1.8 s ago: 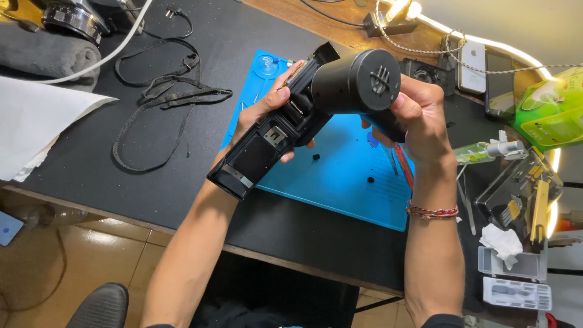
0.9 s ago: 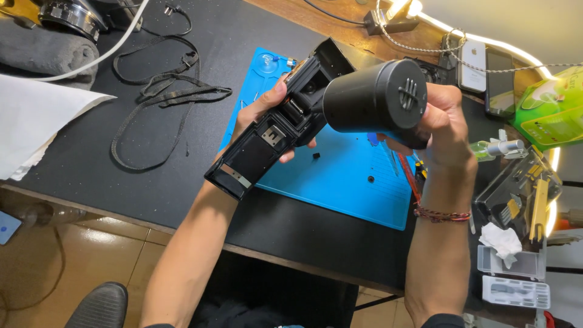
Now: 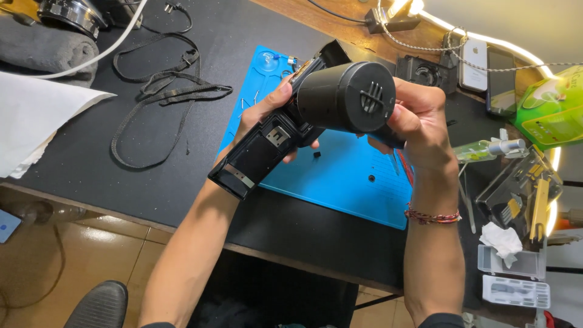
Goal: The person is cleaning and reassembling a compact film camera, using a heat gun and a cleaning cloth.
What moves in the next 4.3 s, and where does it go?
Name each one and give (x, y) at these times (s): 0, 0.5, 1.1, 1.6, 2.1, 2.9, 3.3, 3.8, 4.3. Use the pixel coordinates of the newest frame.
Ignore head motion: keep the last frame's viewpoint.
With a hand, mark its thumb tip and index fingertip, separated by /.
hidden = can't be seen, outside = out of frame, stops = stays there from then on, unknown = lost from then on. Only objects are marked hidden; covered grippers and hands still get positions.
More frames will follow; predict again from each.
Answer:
dark grey handheld heat gun: (350, 100) (340, 114) (337, 117) (315, 156) (329, 171) (496, 84) (469, 50) (373, 47) (337, 49)
black compact film camera body: (287, 118) (285, 123) (308, 81) (306, 91) (302, 85) (325, 110) (321, 102) (318, 108) (323, 124)
left hand: (289, 88)/(316, 83) (290, 92)/(316, 84) (282, 99)/(310, 85) (289, 86)/(317, 70) (282, 86)/(314, 83) (290, 93)/(329, 79) (292, 88)/(326, 74) (310, 131)/(333, 86) (316, 163)/(335, 83)
right hand: (387, 107)/(364, 114) (374, 116)/(354, 116) (379, 122)/(353, 114) (362, 151)/(329, 133) (371, 160)/(335, 142) (457, 114)/(535, 92) (500, 68)/(448, 57) (385, 77)/(403, 32) (347, 77)/(356, 39)

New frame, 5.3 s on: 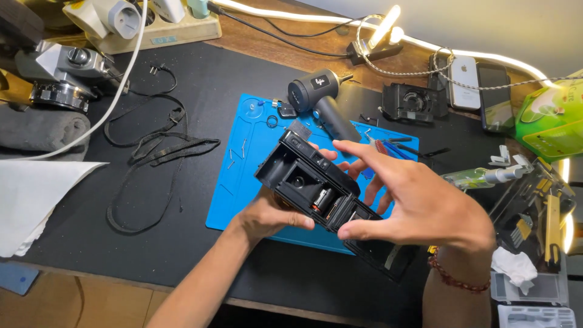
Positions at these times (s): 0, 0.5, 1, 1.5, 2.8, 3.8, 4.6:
black compact film camera body: (312, 184) (329, 188) (337, 177) (321, 161) (338, 173) (323, 173) (343, 174)
left hand: (313, 224)/(317, 148) (333, 227)/(328, 150) (331, 213)/(317, 141) (309, 178)/(295, 131) (328, 209)/(307, 154) (290, 156)/(290, 143) (333, 207)/(303, 127)
right hand: (342, 239)/(331, 146) (356, 232)/(342, 150) (373, 212)/(352, 144) (357, 138)/(334, 131) (361, 154)/(356, 118) (365, 204)/(334, 155) (396, 191)/(351, 144)

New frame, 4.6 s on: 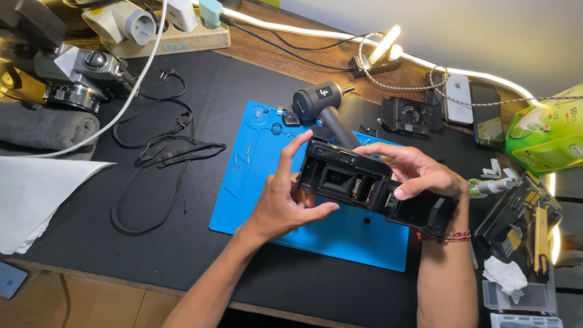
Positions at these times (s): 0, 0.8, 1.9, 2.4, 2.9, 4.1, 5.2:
black compact film camera body: (346, 179) (347, 181) (354, 163) (402, 166) (392, 167) (371, 175) (379, 178)
left hand: (336, 210)/(310, 133) (333, 210)/(314, 131) (354, 196)/(316, 120) (408, 205)/(381, 116) (369, 179)/(347, 120) (356, 167)/(341, 121) (368, 189)/(357, 128)
right hand: (396, 196)/(353, 152) (400, 195)/(351, 145) (367, 189)/(382, 122) (430, 190)/(430, 154) (444, 178)/(408, 161) (406, 189)/(407, 166) (401, 181)/(400, 150)

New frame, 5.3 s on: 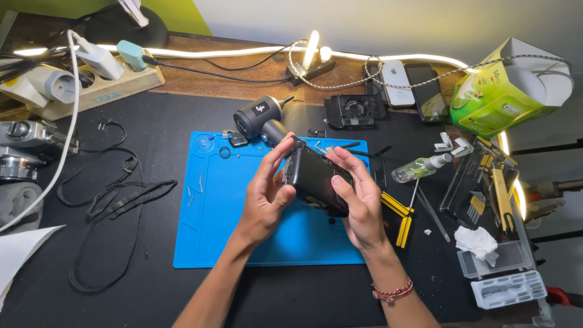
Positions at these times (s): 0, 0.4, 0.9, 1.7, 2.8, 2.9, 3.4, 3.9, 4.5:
black compact film camera body: (316, 179) (313, 181) (316, 181) (336, 191) (328, 196) (326, 195) (326, 204) (273, 178) (254, 174)
left hand: (298, 189)/(291, 136) (284, 174)/(278, 138) (293, 177)/(289, 141) (335, 233)/(311, 169) (333, 222)/(306, 165) (333, 223)/(305, 159) (338, 236)/(318, 167) (277, 182)/(262, 133) (228, 156)/(275, 162)
right hand: (336, 178)/(339, 149) (322, 186)/(342, 149) (330, 188)/(352, 150) (372, 171)/(376, 151) (364, 172)/(369, 159) (364, 171)/(369, 158) (352, 170)/(341, 163) (312, 219)/(309, 166) (296, 210)/(290, 184)

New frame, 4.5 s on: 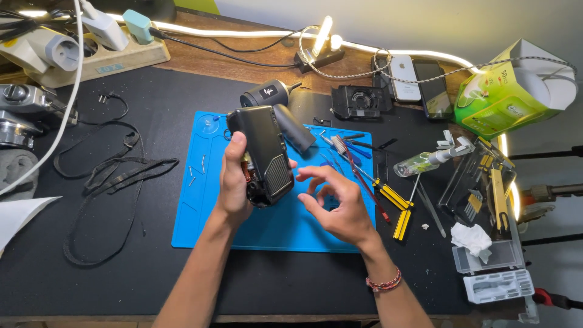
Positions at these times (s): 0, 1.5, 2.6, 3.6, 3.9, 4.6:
black compact film camera body: (262, 155) (235, 160) (296, 201) (280, 196) stops
left hand: (238, 134)/(284, 145) (249, 158)/(228, 116) (288, 222)/(310, 170) (279, 221)/(285, 166) (281, 225)/(287, 161) (278, 176)/(289, 172)
right hand: (301, 196)/(297, 168) (298, 207)/(300, 166) (321, 200)/(316, 182) (290, 222)/(283, 185) (291, 223)/(288, 178) (324, 181)/(320, 181)

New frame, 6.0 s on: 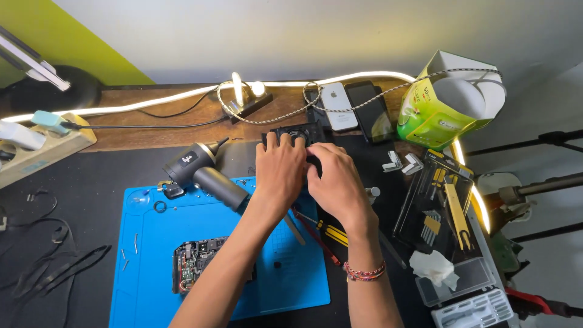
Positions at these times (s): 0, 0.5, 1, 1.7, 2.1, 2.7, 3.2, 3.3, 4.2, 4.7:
black camera front cover: (296, 135) (306, 148) (228, 196) (214, 220) (218, 218) (212, 223) (199, 229) (192, 230) outside outside
left hand: (297, 165)/(297, 150) (292, 167)/(291, 164) (215, 206)/(220, 210) (195, 237)/(196, 210) (190, 238)/(188, 212) (177, 271)/(185, 214) (182, 235)/(183, 211) (173, 235)/(174, 207) outside outside
right hand: (309, 164)/(304, 153) (311, 150)/(334, 113) (234, 212)/(247, 145) (229, 238)/(251, 190) (225, 240)/(265, 184) (226, 237)/(222, 241) (213, 247)/(207, 240) (212, 249)/(220, 226) outside/(47, 293) outside

